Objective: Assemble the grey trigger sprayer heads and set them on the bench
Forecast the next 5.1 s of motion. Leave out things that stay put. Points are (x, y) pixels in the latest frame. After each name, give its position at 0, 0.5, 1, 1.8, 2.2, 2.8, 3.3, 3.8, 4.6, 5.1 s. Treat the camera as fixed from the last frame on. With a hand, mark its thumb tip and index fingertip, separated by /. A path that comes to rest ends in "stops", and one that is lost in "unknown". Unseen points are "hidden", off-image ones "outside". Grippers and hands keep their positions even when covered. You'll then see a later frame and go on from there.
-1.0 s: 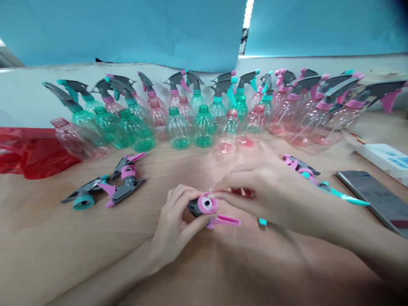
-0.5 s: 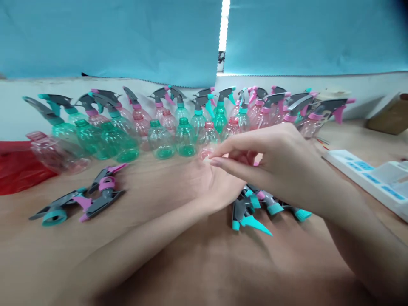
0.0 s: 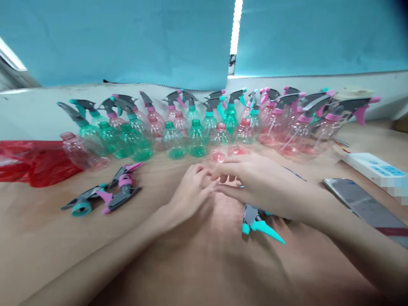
grey and pink trigger sprayer head: (249, 199) (276, 189) stops
grey and pink trigger sprayer head: (121, 195) (121, 195) (130, 193) (182, 206) (195, 193) (201, 205) (189, 211) (184, 217) (197, 220) (200, 214)
left hand: (208, 182)/(209, 181) (116, 191)/(112, 191) (136, 189)/(125, 182) (189, 213)/(190, 202) (196, 203)/(200, 190) (201, 218)/(206, 209) (187, 229)/(189, 208) (126, 189)/(131, 172) (201, 243)/(204, 204) (203, 219)/(206, 204)
right hand: (217, 186)/(217, 187) (169, 215)/(166, 205) (203, 208)/(199, 198) (195, 207)/(191, 204) (207, 198)/(198, 198) (210, 207)/(212, 215) (204, 215)/(191, 209) (194, 255)/(190, 223) (204, 230)/(201, 221) (213, 200)/(212, 199)

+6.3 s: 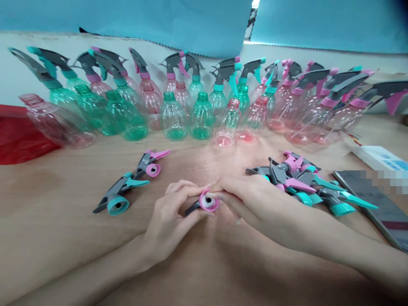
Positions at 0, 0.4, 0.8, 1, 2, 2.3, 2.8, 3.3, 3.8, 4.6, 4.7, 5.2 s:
grey and pink trigger sprayer head: (204, 201) (205, 205) (203, 203) (205, 205) (207, 207) (208, 208) (204, 203) (202, 200) (204, 202) (207, 207) (206, 207) (207, 212)
left hand: (210, 209)/(211, 193) (213, 212)/(213, 194) (210, 210)/(211, 193) (213, 211)/(213, 196) (213, 213)/(214, 203) (213, 213)/(215, 204) (208, 208)/(212, 195) (208, 210)/(208, 191) (211, 212)/(211, 194) (212, 215)/(214, 203) (211, 214)/(214, 201) (214, 218)/(215, 205)
right hand: (226, 199)/(221, 209) (225, 203)/(231, 213) (214, 205)/(217, 209) (213, 205)/(216, 206) (221, 207)/(220, 211) (228, 207)/(226, 214) (226, 206)/(223, 211) (221, 197)/(217, 204) (224, 206)/(214, 209) (221, 212)/(215, 217) (220, 212)/(214, 216) (222, 215)/(225, 218)

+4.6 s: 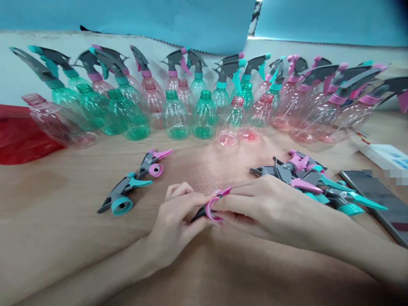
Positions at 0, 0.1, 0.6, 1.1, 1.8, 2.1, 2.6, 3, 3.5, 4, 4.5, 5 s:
grey and pink trigger sprayer head: (211, 207) (210, 208) (211, 212) (211, 208) (209, 202) (205, 194) (261, 168) (271, 174) (254, 155) stops
grey and pink trigger sprayer head: (152, 163) (152, 163) (152, 163) (152, 163) (152, 163) (152, 163) (152, 163) (152, 163) (152, 163) (153, 167) (209, 212) (222, 231)
left hand: (217, 216)/(219, 204) (216, 215)/(218, 202) (219, 219)/(220, 206) (218, 218)/(221, 211) (223, 221)/(220, 207) (218, 210)/(219, 201) (282, 179)/(283, 169) (296, 183)/(298, 173) (156, 171)/(162, 169) (158, 173)/(161, 169) (215, 225)/(218, 209) (225, 236)/(235, 224)
right hand: (226, 214)/(220, 219) (225, 213)/(219, 217) (228, 216)/(230, 219) (231, 215)/(226, 218) (226, 213)/(228, 216) (231, 209)/(235, 227) (329, 167)/(303, 171) (305, 152)/(289, 154) (227, 202)/(223, 187) (186, 227)/(188, 208) (224, 218)/(223, 220) (239, 232)/(245, 239)

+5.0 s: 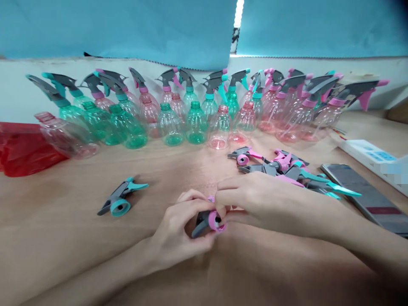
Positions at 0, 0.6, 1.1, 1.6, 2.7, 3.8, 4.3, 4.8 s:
grey and pink trigger sprayer head: (210, 220) (205, 216) (209, 229) (203, 219) (204, 212) (203, 212) stops
left hand: (215, 227)/(223, 214) (217, 228)/(217, 233) (216, 242)/(222, 244) (211, 224)/(221, 228) (212, 211)/(217, 221) (211, 221)/(215, 201) (212, 224)/(215, 208) (210, 219)/(213, 205)
right hand: (223, 218)/(229, 224) (226, 223)/(229, 229) (222, 224)/(217, 233) (222, 220)/(224, 236) (222, 216)/(227, 227) unknown

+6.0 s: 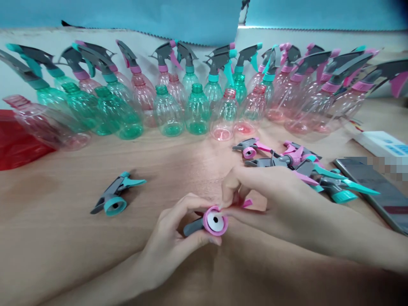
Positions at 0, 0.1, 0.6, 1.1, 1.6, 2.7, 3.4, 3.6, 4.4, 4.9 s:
grey and pink trigger sprayer head: (211, 222) (212, 223) (210, 221) (210, 233) (210, 229) (212, 232) (307, 151) (289, 142) (271, 146) (271, 146)
grey and teal trigger sprayer head: (116, 195) (116, 195) (116, 195) (116, 195) (116, 195) (116, 195) (116, 195) (116, 195) (116, 195) (122, 206)
left hand: (219, 236)/(218, 211) (217, 235)/(219, 213) (217, 232)/(219, 219) (223, 245)/(222, 231) (223, 247)/(219, 238) (231, 267)/(213, 207) (232, 262)/(229, 225) (221, 264)/(220, 232) (122, 231)/(139, 217) (122, 215)/(136, 204)
right hand: (226, 213)/(232, 211) (230, 218)/(230, 224) (233, 225)/(218, 233) (235, 230)/(215, 234) (235, 232)/(229, 248) (248, 265)/(214, 237) (340, 166)/(328, 152) (308, 147)/(293, 144) (243, 197)/(235, 189) (190, 247)/(187, 236)

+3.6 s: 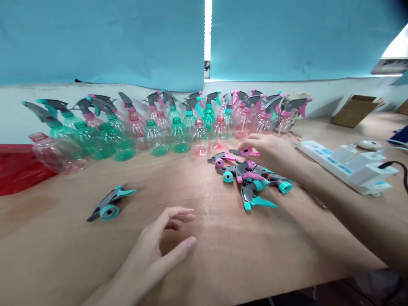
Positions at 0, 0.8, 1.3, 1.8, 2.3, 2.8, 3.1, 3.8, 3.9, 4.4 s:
grey and pink trigger sprayer head: (245, 153) (238, 157) stops
grey and teal trigger sprayer head: (110, 205) (110, 205) (116, 210) (197, 200) (197, 195) (193, 192) stops
left hand: (189, 236)/(191, 217) (118, 225)/(131, 215) (117, 219)/(129, 209) (206, 211)/(206, 196) (202, 203)/(205, 188) (199, 200)/(201, 185) (200, 201)/(203, 187) (200, 200)/(201, 189) stops
right hand: (248, 154)/(242, 153) (207, 190)/(203, 188) (168, 228)/(167, 225) (209, 203)/(216, 202) (214, 202)/(222, 208) (207, 198)/(212, 209) (209, 194)/(210, 205) (212, 199)/(217, 210) (211, 202)/(220, 212) (205, 198)/(207, 208)

